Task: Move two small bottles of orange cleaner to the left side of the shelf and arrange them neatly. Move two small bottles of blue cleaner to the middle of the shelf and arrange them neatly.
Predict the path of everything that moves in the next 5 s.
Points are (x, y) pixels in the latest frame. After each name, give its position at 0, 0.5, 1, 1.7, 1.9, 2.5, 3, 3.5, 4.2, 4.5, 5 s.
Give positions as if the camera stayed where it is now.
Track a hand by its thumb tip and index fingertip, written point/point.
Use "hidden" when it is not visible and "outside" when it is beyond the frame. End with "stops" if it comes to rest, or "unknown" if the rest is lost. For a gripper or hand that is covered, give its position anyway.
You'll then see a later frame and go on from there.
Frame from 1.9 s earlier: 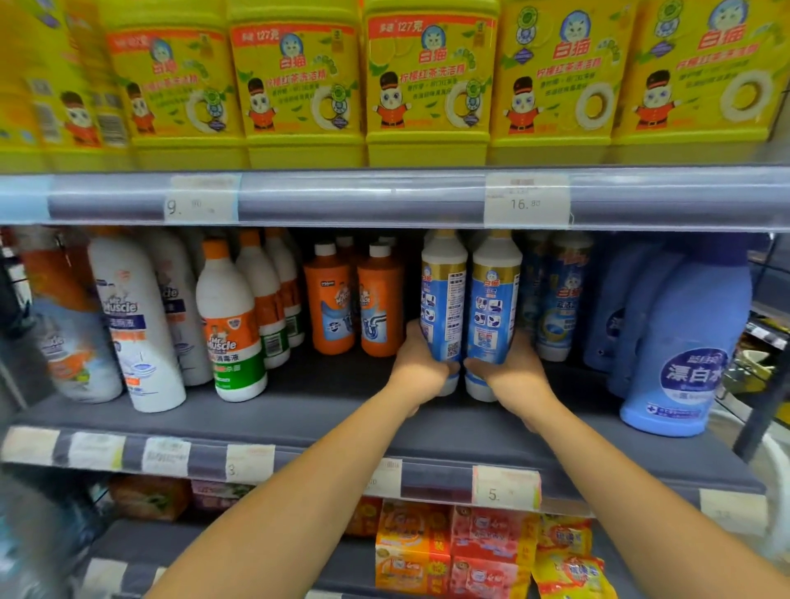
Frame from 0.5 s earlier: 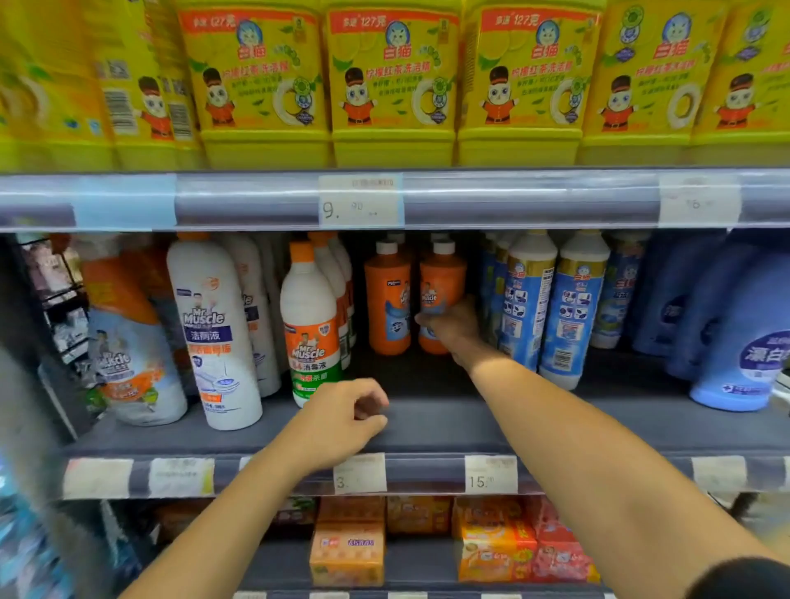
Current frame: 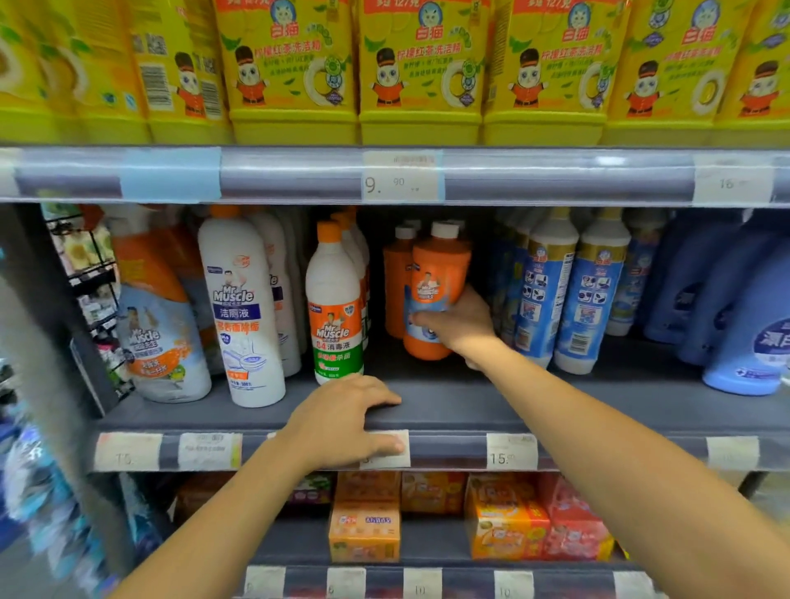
orange drain cleaner bottle: (436, 294) (409, 310) (408, 295) stops
orange drain cleaner bottle: hidden (455, 267) (453, 264) (461, 274) (468, 286) (428, 336) (422, 332) stops
left hand: (404, 442)/(402, 393) (404, 441)/(400, 389) (401, 442)/(401, 388) (403, 442)/(401, 389) (404, 442)/(402, 388) (405, 410)/(390, 363) (399, 371)/(395, 332) (423, 408)/(412, 325) (513, 440)/(495, 416) (612, 433)/(560, 404) (624, 444)/(566, 384)
right hand: (407, 317)/(428, 291) (386, 334)/(412, 307) (439, 275)/(457, 271) (435, 299)/(452, 281) (441, 324)/(456, 291) (414, 381)/(430, 324) (428, 389)/(445, 337) (419, 388)/(449, 348) (563, 391)/(572, 382) (646, 390)/(648, 380) (612, 293)/(629, 276)

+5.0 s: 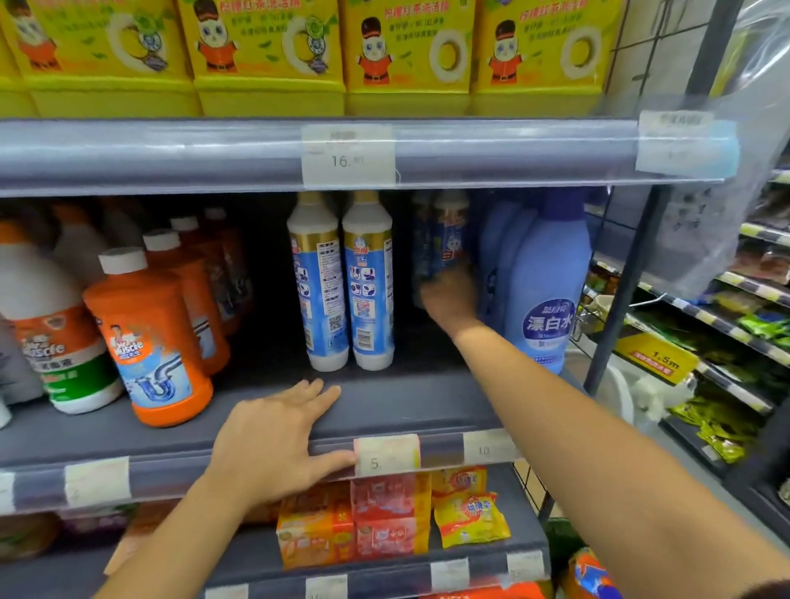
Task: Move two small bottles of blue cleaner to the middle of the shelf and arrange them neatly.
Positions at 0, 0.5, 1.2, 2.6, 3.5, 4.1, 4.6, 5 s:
blue and white cleaner bottle: (449, 251) (447, 262) (404, 308) (314, 307) stops
blue and white cleaner bottle: (422, 245) (422, 245) hidden (426, 250) (440, 274) (388, 306) (375, 303) (374, 302)
left hand: (359, 450)/(343, 383) (357, 453)/(345, 375) (356, 454)/(343, 373) (299, 458)/(287, 374) (304, 457)/(293, 370) (305, 454)/(290, 372) (334, 385)/(290, 321) (352, 378)/(313, 334)
right hand: (421, 279)/(444, 261) (429, 269)/(452, 266) (371, 330)/(406, 311) (405, 274)/(426, 265) (421, 274)/(437, 274) (363, 336)/(394, 315) (348, 347)/(386, 312) (357, 376)/(386, 332)

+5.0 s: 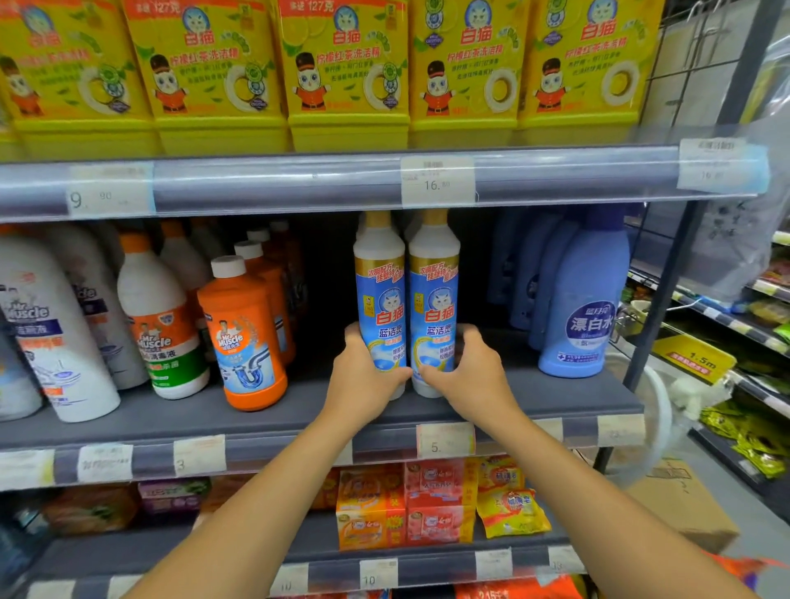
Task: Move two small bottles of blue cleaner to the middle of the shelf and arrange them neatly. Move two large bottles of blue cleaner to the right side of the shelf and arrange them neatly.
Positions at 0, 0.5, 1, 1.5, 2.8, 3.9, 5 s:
left hand: (412, 371)/(377, 332) (399, 370)/(359, 316) (554, 357)/(545, 327) (565, 342)/(541, 299) (504, 265)/(513, 275) (586, 370)/(549, 298) (395, 377)/(384, 320)
right hand: (416, 369)/(441, 331) (430, 367)/(460, 331) (592, 343)/(617, 315) (577, 357)/(582, 303) (572, 354)/(583, 321) (572, 358)/(584, 309) (416, 378)/(424, 320)

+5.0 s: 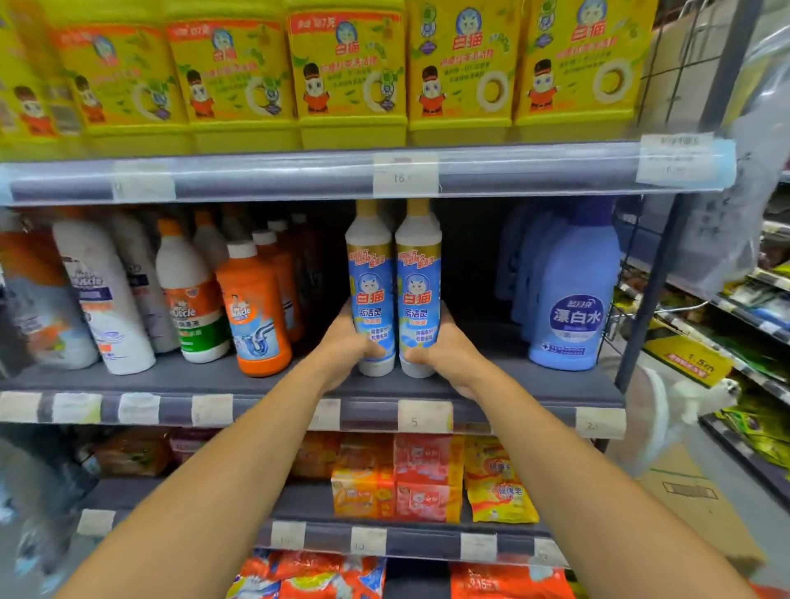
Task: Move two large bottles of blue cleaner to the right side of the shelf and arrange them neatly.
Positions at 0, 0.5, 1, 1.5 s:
left hand: (385, 357)/(379, 304) (379, 352)/(355, 303) (221, 359)/(221, 328) (245, 356)/(266, 316)
right hand: (401, 358)/(416, 306) (414, 337)/(446, 304) (264, 357)/(298, 316) (255, 364)/(270, 320)

